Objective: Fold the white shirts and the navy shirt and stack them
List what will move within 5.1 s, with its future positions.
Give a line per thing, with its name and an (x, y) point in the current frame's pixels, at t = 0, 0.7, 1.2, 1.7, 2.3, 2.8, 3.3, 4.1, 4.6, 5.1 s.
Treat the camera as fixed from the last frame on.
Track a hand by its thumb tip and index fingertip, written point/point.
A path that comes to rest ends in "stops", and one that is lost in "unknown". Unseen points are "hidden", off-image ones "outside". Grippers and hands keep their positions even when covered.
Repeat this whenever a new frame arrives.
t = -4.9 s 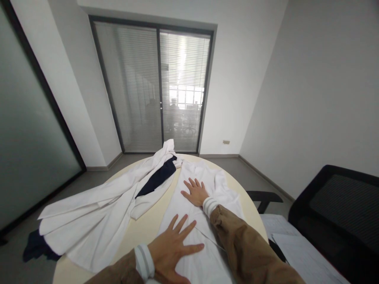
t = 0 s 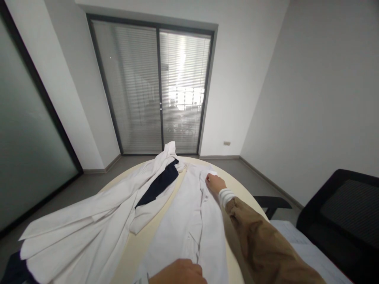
white shirt: (192, 225) (190, 228) (188, 231) (189, 230) (192, 234) (195, 231) (196, 213) (194, 223) (197, 210) (193, 205)
right hand: (207, 180)/(206, 180) (198, 186)/(198, 184) (198, 197)/(193, 187) (195, 197)/(197, 185) (190, 204)/(194, 189) (193, 221)/(194, 201) (199, 186)/(200, 187) (193, 196)/(195, 192) (207, 171)/(212, 168) unknown

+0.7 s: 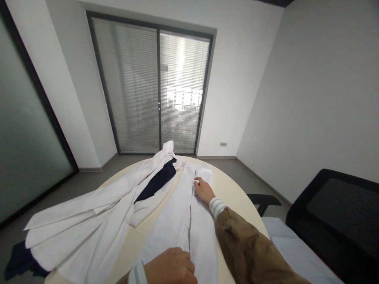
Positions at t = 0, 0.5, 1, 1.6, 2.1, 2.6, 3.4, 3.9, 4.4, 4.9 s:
white shirt: (187, 221) (185, 223) (186, 222) (189, 225) (192, 223) (192, 207) (190, 216) (194, 205) (190, 200) (195, 204)
left hand: outside outside outside/(204, 262) outside/(213, 278) (184, 239)/(188, 220) (200, 256)/(209, 234) (206, 272)/(210, 266) (197, 248)/(200, 223) (197, 246)/(200, 223) (197, 233)/(202, 215)
right hand: (195, 183)/(195, 181) (195, 193)/(190, 184) (192, 193)/(194, 181) (187, 199)/(191, 185) (190, 214)/(190, 197) (196, 183)/(197, 183) (190, 191)/(191, 188) (204, 169)/(208, 167) unknown

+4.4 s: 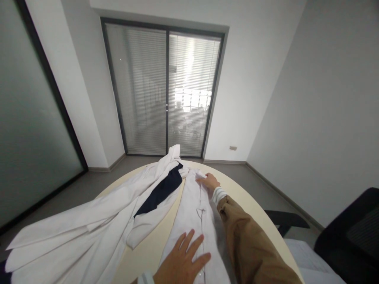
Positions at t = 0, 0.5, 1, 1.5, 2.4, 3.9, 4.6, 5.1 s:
white shirt: (197, 221) (203, 227) (195, 282) (198, 278) (202, 260) (200, 259) (203, 252) (204, 238)
left hand: outside/(209, 255) (205, 271)/(212, 244) (167, 207)/(180, 208) (188, 228)/(185, 217) (185, 215)/(184, 209) (186, 215)/(182, 196) (183, 214)/(178, 201) (186, 221)/(181, 203)

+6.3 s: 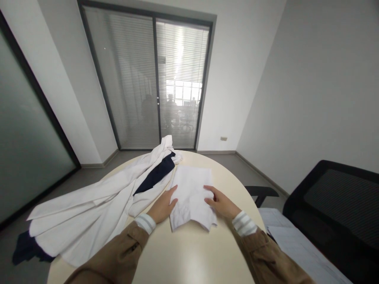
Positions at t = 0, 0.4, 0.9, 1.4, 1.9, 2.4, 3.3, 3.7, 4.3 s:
white shirt: (192, 197) (192, 198) (190, 203) (191, 197) (192, 193) (192, 196) (192, 209) stops
left hand: (177, 201)/(179, 188) (173, 196)/(175, 193) (174, 219)/(177, 204) (177, 206)/(175, 187) (170, 192)/(172, 190) (167, 213)/(173, 213) (170, 228)/(183, 211) (180, 207)/(181, 204) (183, 190)/(182, 180)
right hand: (206, 199)/(204, 188) (205, 202)/(204, 190) (207, 226)/(199, 210) (206, 214)/(202, 196) (211, 197)/(208, 191) (207, 223)/(203, 219) (178, 194)/(179, 179) (178, 192)/(180, 180) (192, 185)/(195, 176)

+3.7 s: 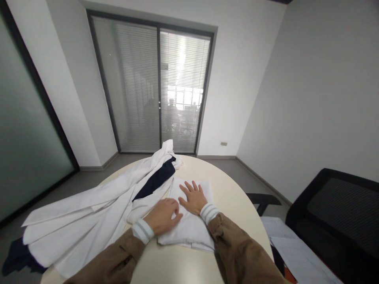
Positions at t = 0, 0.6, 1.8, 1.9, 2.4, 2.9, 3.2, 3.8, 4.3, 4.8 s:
white shirt: (188, 217) (191, 217) (193, 217) (192, 217) (191, 219) (190, 215) (188, 210) stops
left hand: (181, 214)/(181, 212) (184, 196)/(183, 186) (185, 218)/(189, 207) (176, 208)/(178, 197) (171, 202)/(168, 192) (176, 196)/(172, 191) (174, 194)/(170, 185) (171, 194)/(169, 191) (168, 190)/(169, 188) (182, 212)/(182, 196)
right hand: (179, 199)/(180, 185) (193, 192)/(196, 182) (199, 189)/(201, 182) (204, 189)/(208, 181) (205, 188)/(204, 185) (205, 193)/(201, 188) (206, 204)/(201, 187) (205, 200)/(202, 196) (205, 197)/(207, 199) (188, 199)/(183, 189)

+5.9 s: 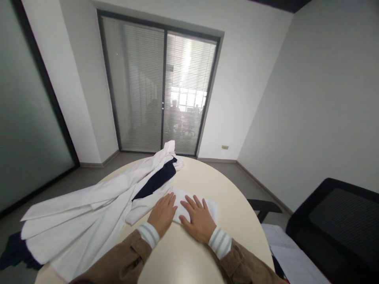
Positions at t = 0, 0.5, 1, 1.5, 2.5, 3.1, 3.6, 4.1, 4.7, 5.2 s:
white shirt: (191, 207) (207, 198) (224, 186) stops
white shirt: (98, 203) (98, 203) (98, 203) (98, 203) (135, 188) (138, 188) (151, 177) (175, 213) (178, 219) (175, 225)
left hand: (176, 206)/(177, 198) (179, 215)/(178, 203) (178, 215)/(178, 203) (173, 204)/(175, 194) (165, 202)/(169, 202) (161, 193)/(160, 181) (161, 168)/(163, 166) (164, 185)/(163, 172) (161, 195)/(157, 187) (161, 189)/(163, 186)
right hand: (181, 217)/(180, 202) (193, 200)/(195, 189) (209, 182)/(215, 177) (203, 187)/(203, 178) (196, 195)/(195, 187) (184, 197)/(181, 191) (184, 191)/(197, 175) (196, 184)/(199, 177) (193, 187)/(191, 184) (188, 190)/(189, 179)

